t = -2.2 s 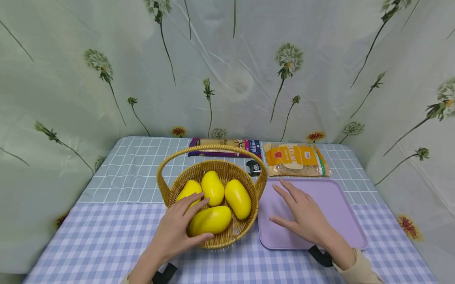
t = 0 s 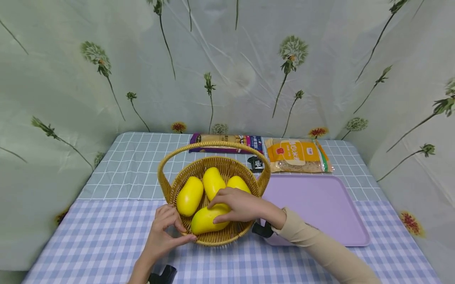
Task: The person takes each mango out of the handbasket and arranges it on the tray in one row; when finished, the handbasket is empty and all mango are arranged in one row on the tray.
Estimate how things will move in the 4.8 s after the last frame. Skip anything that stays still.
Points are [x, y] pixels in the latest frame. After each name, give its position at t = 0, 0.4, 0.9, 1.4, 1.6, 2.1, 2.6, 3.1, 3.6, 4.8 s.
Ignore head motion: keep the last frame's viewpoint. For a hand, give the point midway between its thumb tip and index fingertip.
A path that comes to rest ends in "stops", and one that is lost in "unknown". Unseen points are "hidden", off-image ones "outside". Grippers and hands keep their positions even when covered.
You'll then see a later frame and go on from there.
yellow mango: [211, 219] [210, 220] [208, 220] [209, 221] [210, 220] [211, 218] [218, 210] [229, 203] [257, 200] [289, 193]
right hand: [208, 217] [207, 219] [207, 221] [206, 220] [206, 219] [208, 218] [215, 208] [229, 204] [258, 202] [291, 190]

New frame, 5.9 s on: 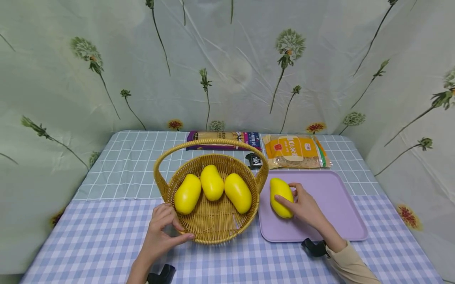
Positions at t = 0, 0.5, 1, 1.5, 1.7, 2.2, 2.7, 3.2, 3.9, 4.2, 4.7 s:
right hand: [283, 192] [282, 191] [283, 191] [270, 194] [262, 195] [234, 197] [223, 193] [221, 189] stops

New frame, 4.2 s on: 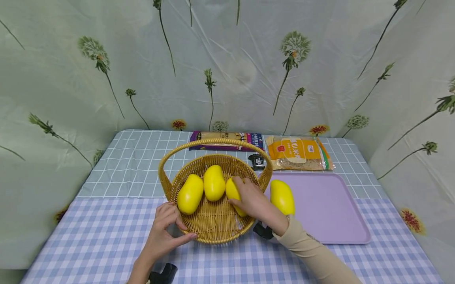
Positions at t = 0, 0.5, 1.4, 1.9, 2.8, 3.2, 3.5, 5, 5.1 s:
yellow mango: [236, 196] [236, 197] [233, 192] [231, 193] [241, 200] [261, 203] [276, 199] [306, 190] [306, 192]
right hand: [228, 190] [227, 189] [225, 184] [224, 186] [238, 195] [261, 197] [277, 193] [303, 180] [302, 180]

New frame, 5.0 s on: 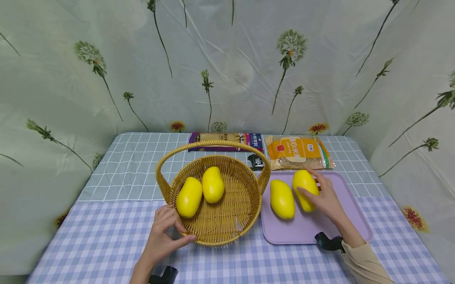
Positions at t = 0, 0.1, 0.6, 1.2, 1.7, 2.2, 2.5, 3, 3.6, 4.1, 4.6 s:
right hand: [303, 179] [302, 180] [299, 182] [300, 183] [300, 185] [301, 182] [287, 186] [247, 195] [212, 184] [208, 180] [207, 180]

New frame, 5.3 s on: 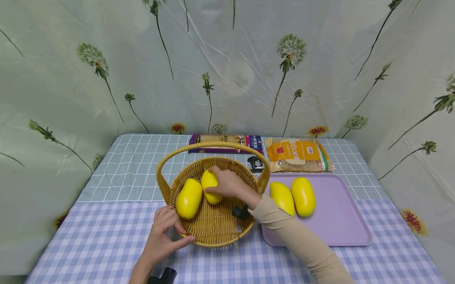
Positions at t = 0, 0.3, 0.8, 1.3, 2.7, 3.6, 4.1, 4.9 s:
yellow mango: [212, 186] [212, 186] [213, 188] [217, 191] [216, 187] [227, 190] [241, 199] [286, 191]
right hand: [204, 180] [205, 180] [205, 184] [211, 186] [213, 186] [225, 190] [240, 200] [288, 190]

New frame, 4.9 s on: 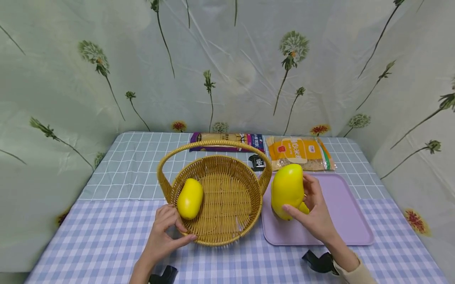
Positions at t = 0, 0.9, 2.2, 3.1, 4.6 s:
yellow mango: [288, 190] [326, 180] [329, 191] [327, 195] [324, 193]
right hand: [290, 189] [331, 179] [333, 188] [330, 194] [294, 187]

